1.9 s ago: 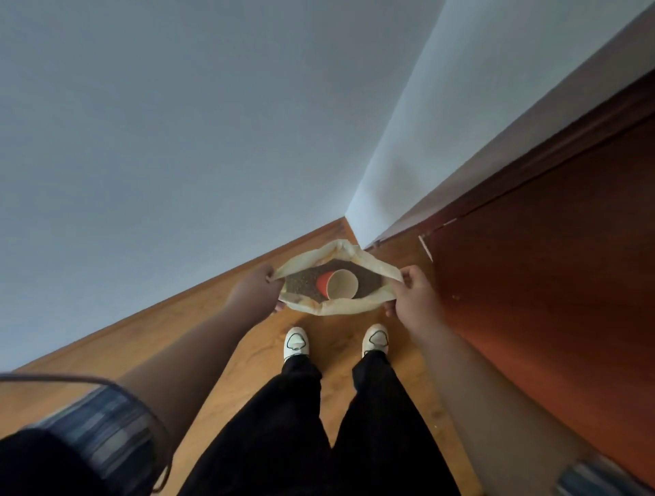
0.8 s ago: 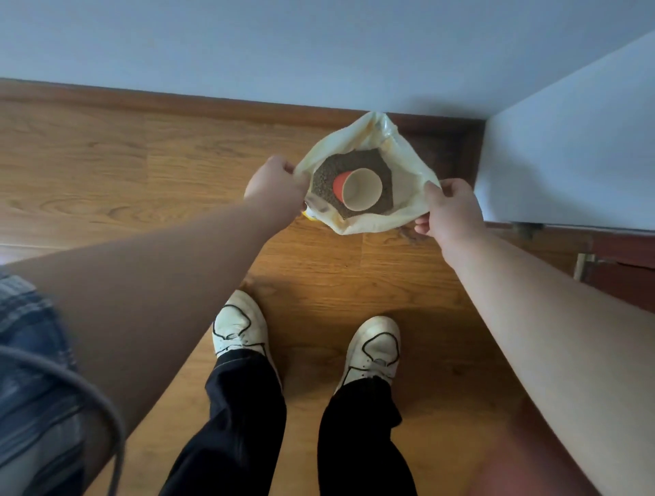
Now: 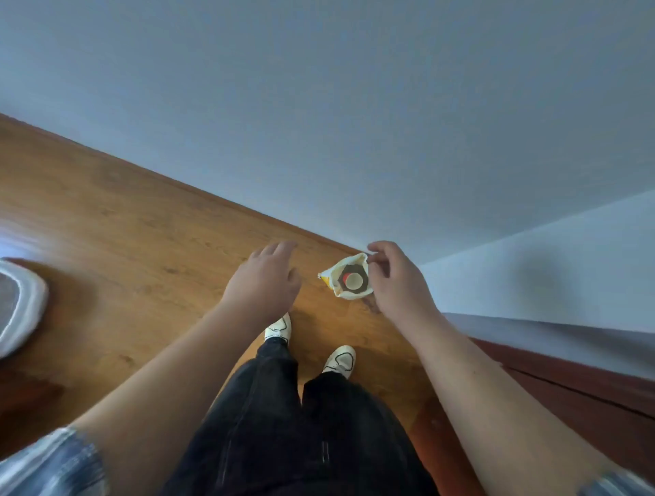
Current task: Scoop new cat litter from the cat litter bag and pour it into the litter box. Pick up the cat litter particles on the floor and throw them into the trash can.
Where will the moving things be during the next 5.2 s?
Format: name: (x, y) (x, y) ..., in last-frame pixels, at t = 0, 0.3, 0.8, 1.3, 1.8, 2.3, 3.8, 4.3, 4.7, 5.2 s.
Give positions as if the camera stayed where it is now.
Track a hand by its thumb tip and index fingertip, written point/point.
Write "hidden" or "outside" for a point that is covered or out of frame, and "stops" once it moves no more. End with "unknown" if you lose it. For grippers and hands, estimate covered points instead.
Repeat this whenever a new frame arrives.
left hand: (294, 265)/(294, 238) (172, 310)/(158, 257) outside outside outside outside (90, 357)/(85, 363) (106, 355)/(106, 350) (111, 356)/(110, 346) (111, 358)/(110, 347)
right hand: (374, 262)/(367, 246) (291, 276)/(278, 228) outside outside outside outside (75, 339)/(77, 345) (91, 347)/(91, 351) stops

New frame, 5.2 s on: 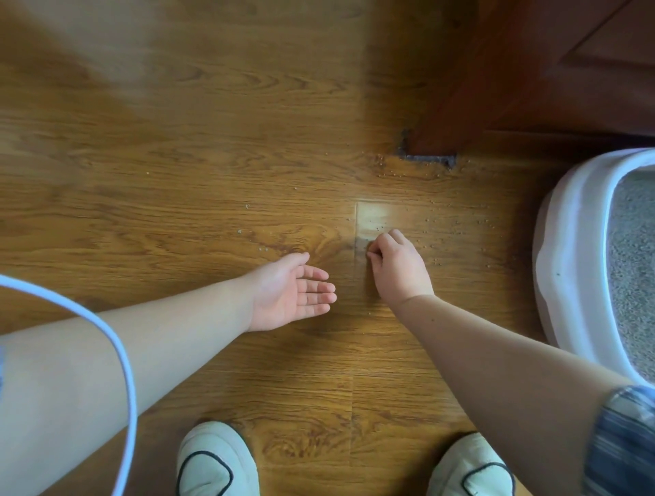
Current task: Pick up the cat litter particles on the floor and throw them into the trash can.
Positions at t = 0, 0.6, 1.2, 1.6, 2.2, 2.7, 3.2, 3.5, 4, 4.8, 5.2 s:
small bunch of cat litter granules: hidden hidden (295, 299) (298, 296) (287, 296) (274, 292) (196, 312) (200, 307) (207, 299) (220, 293) (202, 289)
left hand: (309, 257)/(327, 279) (316, 258)/(340, 286) (298, 269)/(323, 291) (296, 266)/(321, 288) (287, 267)/(314, 287) (266, 266)/(292, 276) (180, 291)/(209, 295) (184, 285)/(214, 289) (192, 278)/(222, 283) (217, 267)/(229, 273) (187, 268)/(216, 272)
right hand: (374, 250)/(374, 255) (329, 295)/(325, 290) (369, 251)/(367, 255) (363, 252)/(363, 252) (343, 260)/(345, 261) (293, 274)/(290, 269) (270, 253)/(268, 248) (267, 249)/(266, 251) (262, 249)/(261, 246) (228, 280)/(224, 284) (242, 233)/(238, 229)

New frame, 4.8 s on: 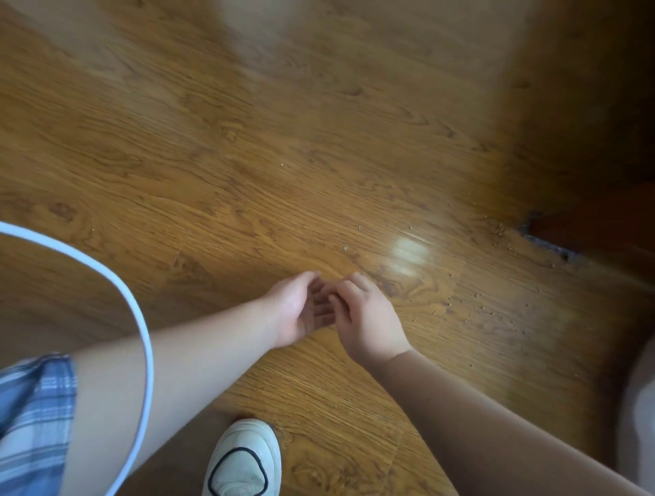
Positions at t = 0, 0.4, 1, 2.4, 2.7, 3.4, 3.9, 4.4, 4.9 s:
small bunch of cat litter granules: (318, 305) (300, 293) (314, 287) (345, 307) (387, 333) (385, 342) (375, 335) (369, 342) (364, 342)
left hand: (320, 277)/(337, 291) (293, 267)/(319, 282) (305, 261)/(330, 274) (346, 281)/(366, 299) (392, 308)/(408, 328) (388, 317)/(406, 343) (380, 311)/(397, 336) (371, 318)/(390, 343) (368, 319)/(385, 343)
right hand: (334, 297)/(326, 298) (349, 252)/(345, 246) (331, 269)/(325, 273) (384, 343)/(379, 347) (424, 335)/(420, 334) (456, 309)/(455, 309) (453, 310)/(451, 308) (448, 313)/(444, 305) (439, 320)/(435, 315)

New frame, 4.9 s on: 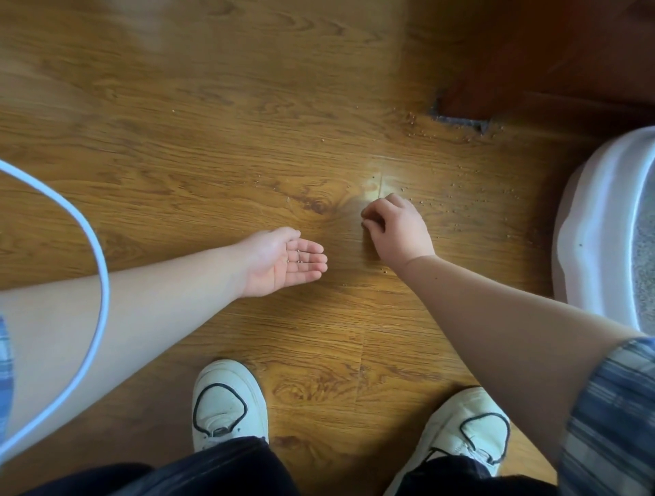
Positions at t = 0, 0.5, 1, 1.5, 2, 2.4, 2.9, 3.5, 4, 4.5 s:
small bunch of cat litter granules: (300, 260) (308, 260) (318, 269) (317, 263) (303, 271) (307, 272) (293, 270) (276, 275) (275, 281) (238, 290)
left hand: (298, 237)/(320, 255) (305, 236)/(328, 254) (319, 249)/(338, 263) (319, 242)/(337, 254) (301, 251)/(323, 266) (307, 251)/(328, 268) (291, 250)/(314, 267) (275, 256)/(298, 271) (275, 258)/(295, 273) (239, 267)/(260, 284)
right hand: (370, 222)/(366, 218) (364, 218)/(362, 220) (375, 231)/(373, 225) (337, 255)/(333, 251) (354, 232)/(351, 233) (358, 233)/(356, 234) (352, 234)/(349, 234) (338, 243)/(337, 244) (307, 254)/(311, 253) (279, 252)/(276, 250)

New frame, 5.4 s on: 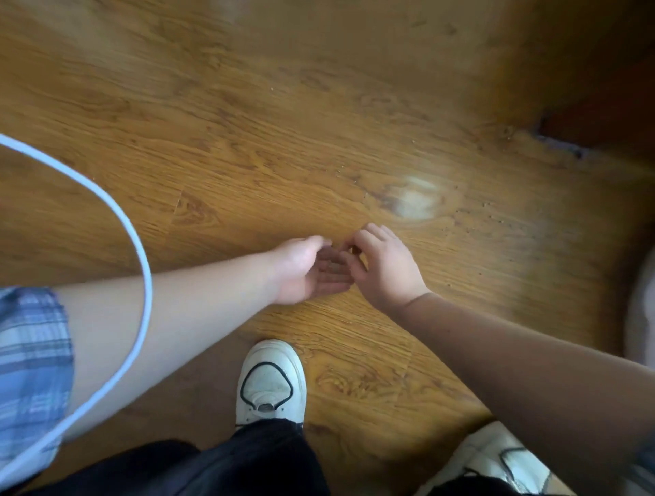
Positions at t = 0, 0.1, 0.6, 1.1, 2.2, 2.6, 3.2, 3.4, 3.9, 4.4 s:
small bunch of cat litter granules: (325, 269) (349, 266) (396, 281) (396, 280) (406, 271) (429, 247) (550, 207) (575, 200) (499, 181) (458, 223)
left hand: (331, 247)/(346, 260) (359, 246)/(364, 252) (405, 262)/(417, 287) (405, 261)/(418, 286) (414, 253)/(428, 275) (435, 229)/(455, 250) (569, 177)/(583, 212) (589, 170)/(609, 209) (519, 167)/(523, 199) (476, 209)/(479, 240)
right hand: (349, 255)/(347, 253) (362, 265)/(360, 263) (454, 339)/(453, 329) (456, 295)/(458, 290) (487, 274)/(486, 278) (498, 258)/(496, 258) (638, 209)/(628, 207) (645, 200)/(634, 201) (586, 193)/(586, 187) (518, 229)/(514, 223)

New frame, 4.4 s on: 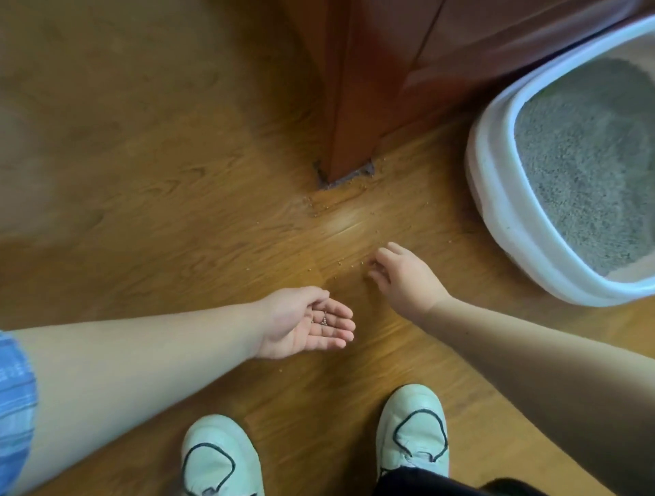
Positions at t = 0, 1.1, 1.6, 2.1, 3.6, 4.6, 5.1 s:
small bunch of cat litter granules: (323, 321) (309, 310) (319, 303) (319, 308) (368, 279) (345, 290) (335, 290)
left hand: (327, 297)/(348, 320) (304, 291)/(330, 299) (312, 284)/(338, 291) (309, 289)/(335, 296) (361, 260)/(384, 268) (338, 268)/(362, 275) (327, 269)/(350, 276)
right hand: (372, 269)/(368, 264) (364, 262)/(364, 261) (358, 263)/(360, 265) (352, 263)/(353, 265) (457, 251)/(454, 229) (423, 205)/(414, 175) (377, 217)/(366, 192)

